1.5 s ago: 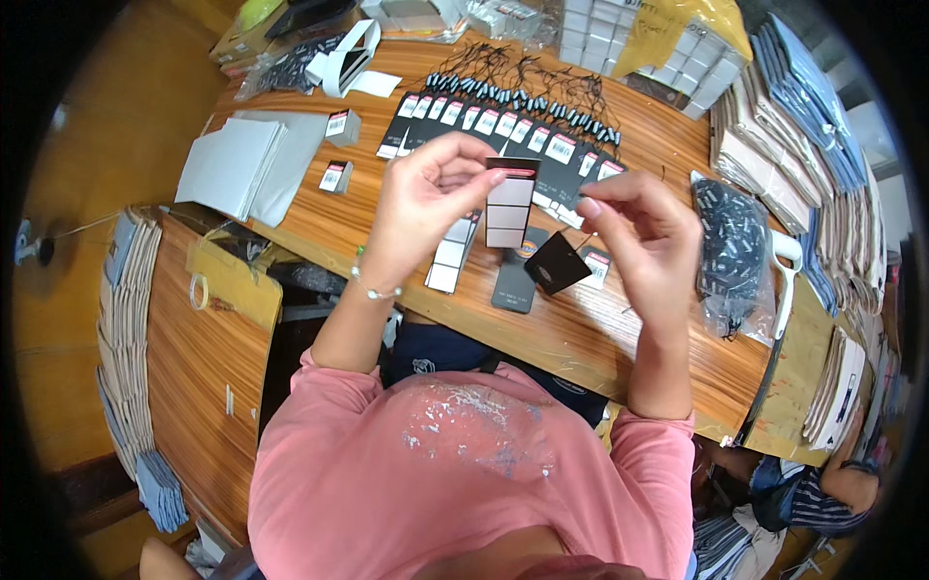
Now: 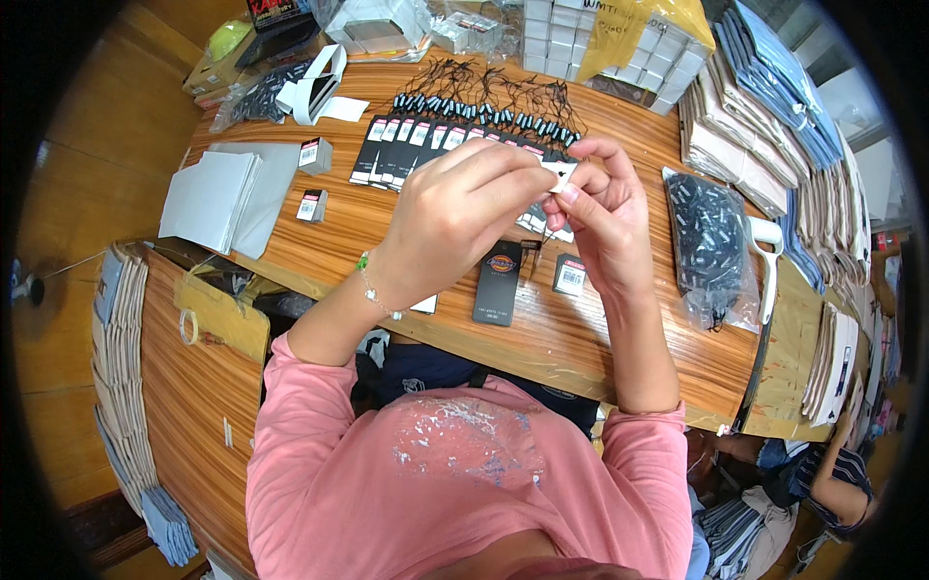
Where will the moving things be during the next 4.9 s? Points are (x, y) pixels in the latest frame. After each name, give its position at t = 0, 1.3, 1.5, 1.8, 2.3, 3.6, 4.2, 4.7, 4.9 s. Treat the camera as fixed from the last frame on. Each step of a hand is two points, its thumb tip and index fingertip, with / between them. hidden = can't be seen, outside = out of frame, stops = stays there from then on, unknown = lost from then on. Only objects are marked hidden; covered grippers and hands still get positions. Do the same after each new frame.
black hang tag set with cord: (531, 255) (542, 212) (551, 224) (555, 263) (569, 266) (533, 203) (532, 236) (545, 256) (534, 244)
narrow tag with white panels: (559, 175) (530, 192) (510, 233) (510, 266) hidden hidden hidden hidden hidden
left hand: (529, 194)/(542, 179) (528, 184)/(533, 180) (526, 182)/(517, 163) (537, 208)/(541, 189) (577, 253)/(566, 220) (508, 166)/(522, 145) (525, 180)/(527, 149) (521, 183)/(526, 158) (521, 183)/(528, 161)
right hand: (562, 187)/(569, 150) (656, 142)/(643, 138) (677, 144)/(664, 136) (689, 152)/(675, 139) (713, 164)/(701, 139) (584, 176)/(580, 158) (557, 195)/(570, 181) (558, 202)/(577, 185) (559, 204)/(578, 186)

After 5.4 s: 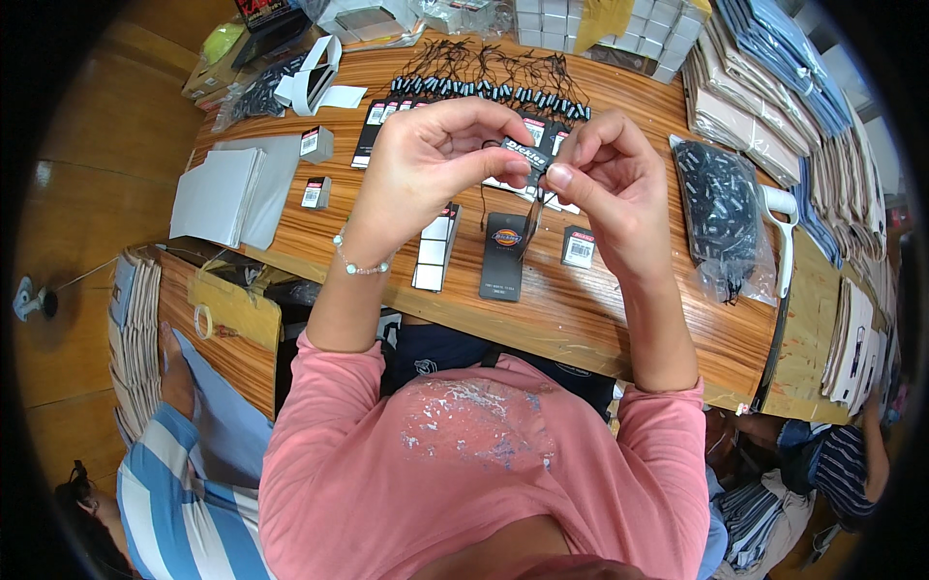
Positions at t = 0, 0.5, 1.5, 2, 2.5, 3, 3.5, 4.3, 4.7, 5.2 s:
black hang tag set with cord: (531, 222) (527, 236) (544, 192) (629, 139) (551, 144) (552, 155) stops
left hand: (516, 156)/(524, 134) (518, 163)/(526, 142) (528, 133)/(540, 103) (624, 33)/(635, 31) (570, 62)/(575, 60) (566, 73)/(577, 74) (579, 78)/(579, 66) (544, 87)/(543, 62) (451, 220)/(450, 198) (453, 238)/(456, 218)
right hand: (551, 173)/(574, 156) (561, 185)/(571, 159) (547, 151)/(535, 130) (625, 106)/(637, 81) (558, 116)/(565, 102) (561, 134)/(567, 119) (554, 138)/(561, 122) (642, 124)/(649, 106) (746, 313)/(747, 314) (723, 269)/(735, 270)

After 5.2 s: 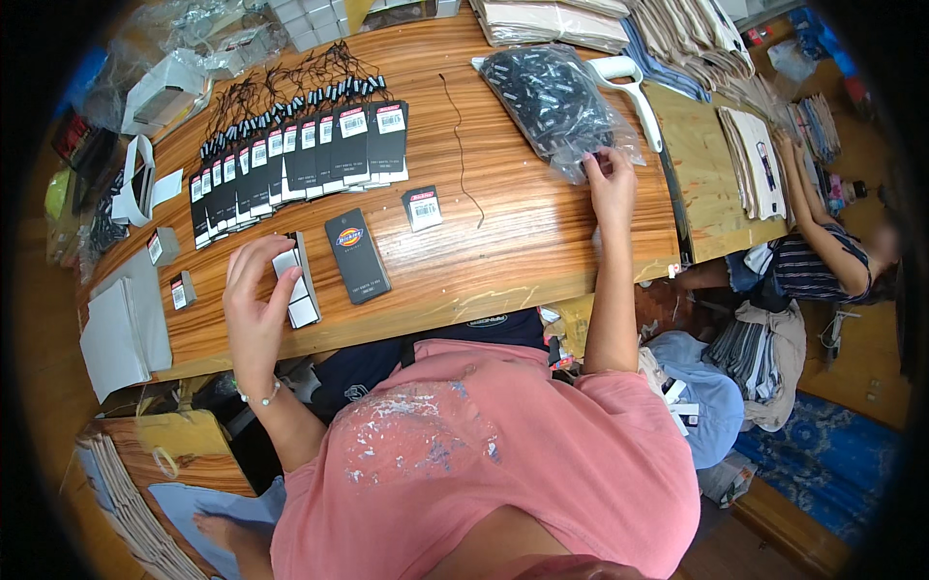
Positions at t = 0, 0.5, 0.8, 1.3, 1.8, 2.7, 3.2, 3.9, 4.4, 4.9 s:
clear plastic bag of black cords: (555, 106) (555, 106) (555, 106) (555, 106) (555, 106) (555, 106) (571, 94) stops
bunch of black cords with seals: (601, 159) (605, 150) (620, 153) (648, 139) (575, 206) (557, 226) stops
left hand: (294, 268)/(288, 249) (284, 273)/(278, 252) (278, 273)/(274, 252) (276, 275)/(272, 252) (283, 270)/(280, 247) (372, 257)/(376, 225) (588, 173)/(620, 145) (559, 145)/(577, 142) (572, 140)/(584, 133) (574, 148)/(595, 151)
right hand: (582, 155)/(597, 150) (594, 150)/(598, 142) (642, 155)/(641, 146) (696, 138)/(695, 124) (594, 214)/(592, 198) (615, 176)/(619, 170) (592, 164)/(606, 149) (577, 169)/(582, 168) (584, 191)/(586, 185) (530, 236)/(572, 197)

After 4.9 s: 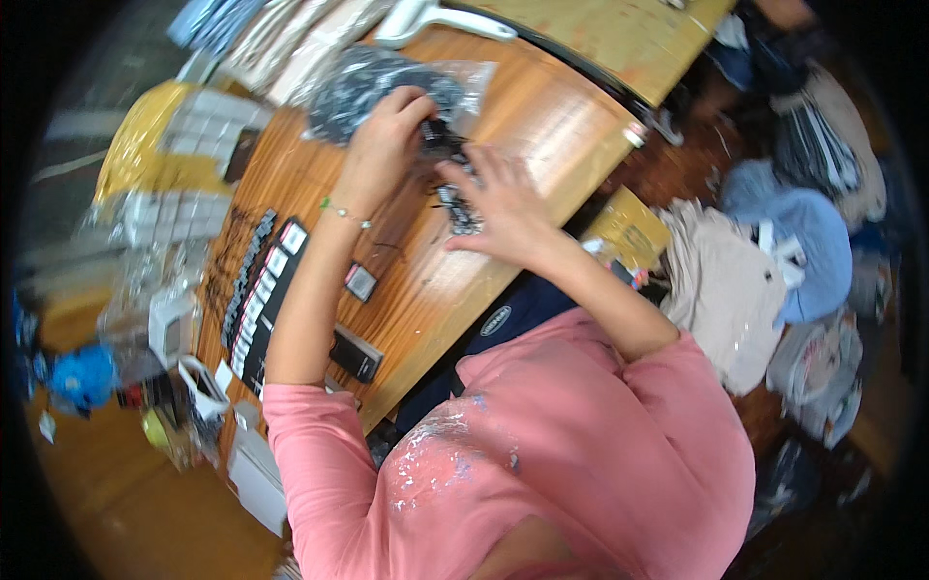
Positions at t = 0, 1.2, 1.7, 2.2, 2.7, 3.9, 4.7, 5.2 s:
bunch of black cords with seals: (460, 210) hidden hidden (450, 163) (427, 117) (385, 114) (373, 159) (373, 159)
left hand: (412, 130)/(429, 114) (430, 134)/(446, 118) (427, 136)/(434, 123) (427, 133)/(416, 125) (418, 85)/(413, 108) (359, 55)/(369, 60) (363, 50)/(369, 62) (379, 56)/(380, 67)
right hand: (453, 231)/(455, 168) (421, 183)/(427, 168) (434, 191)/(443, 171) (455, 180)/(467, 170) (426, 62)/(436, 77) (406, 66)/(386, 68) (397, 77)/(385, 75) (427, 81)/(382, 76)

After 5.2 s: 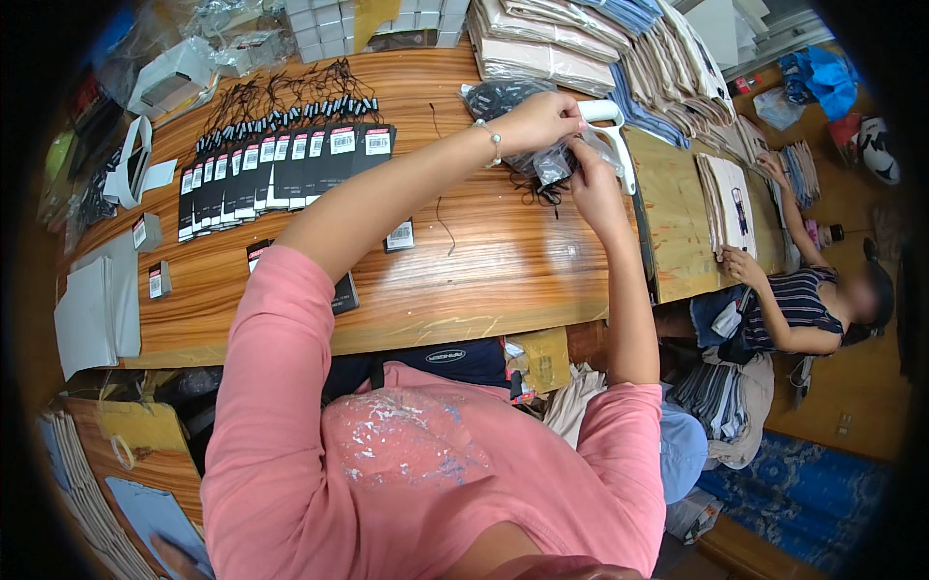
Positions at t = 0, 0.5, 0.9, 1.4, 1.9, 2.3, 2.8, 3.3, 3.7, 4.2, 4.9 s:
clear plastic bag of black cords: (523, 123) (523, 120) (523, 120) (523, 113) (523, 117) (524, 120) (539, 126) (542, 127) (541, 125) (526, 132) (526, 129)
bunch of black cords with seals: (544, 187) (544, 187) (544, 187) (562, 193) (559, 194) (569, 195) (564, 209) (540, 194) (554, 209) (579, 209) (582, 214)
left hand: (586, 127)/(573, 129) (590, 134)/(578, 136) (583, 131)/(568, 130) (567, 151)/(572, 149) (551, 145)/(559, 140) (546, 147)/(559, 148) (546, 103)/(578, 108) (545, 97)/(577, 102) (540, 97)/(571, 101) (547, 126)/(562, 127) (572, 147)/(569, 126)
right hand: (584, 170)/(570, 136) (575, 163)/(577, 147) (583, 170)/(579, 153) (568, 181)/(577, 183) (566, 194)/(575, 189) (587, 203)/(592, 192) (572, 215)/(573, 209) (533, 160)/(546, 169) (546, 219)/(549, 225) (618, 152)/(603, 160) (681, 125)/(669, 135)

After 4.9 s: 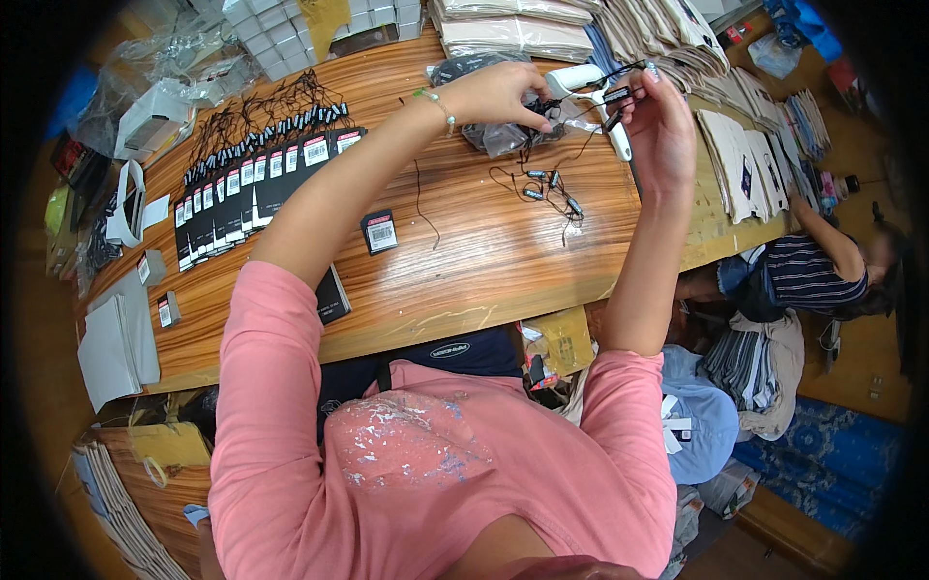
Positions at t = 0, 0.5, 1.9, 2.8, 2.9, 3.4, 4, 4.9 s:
bunch of black cords with seals: (552, 188) (547, 188) (528, 201) (528, 201) (528, 201) (557, 210) (523, 244) (512, 230)
left hand: (547, 118)/(543, 97) (512, 118)/(537, 107) (546, 84)/(541, 77) (478, 89)/(488, 63) (466, 93)/(476, 67) (556, 231)/(562, 197) (505, 272)/(527, 218) (246, 371)/(233, 334)
right hand: (654, 72)/(643, 86) (646, 101)/(626, 104) (528, 106)/(542, 106) (551, 139)/(532, 126) (553, 141)/(533, 129) (548, 105)/(526, 88) (544, 143)/(534, 124) (574, 221)/(580, 221)

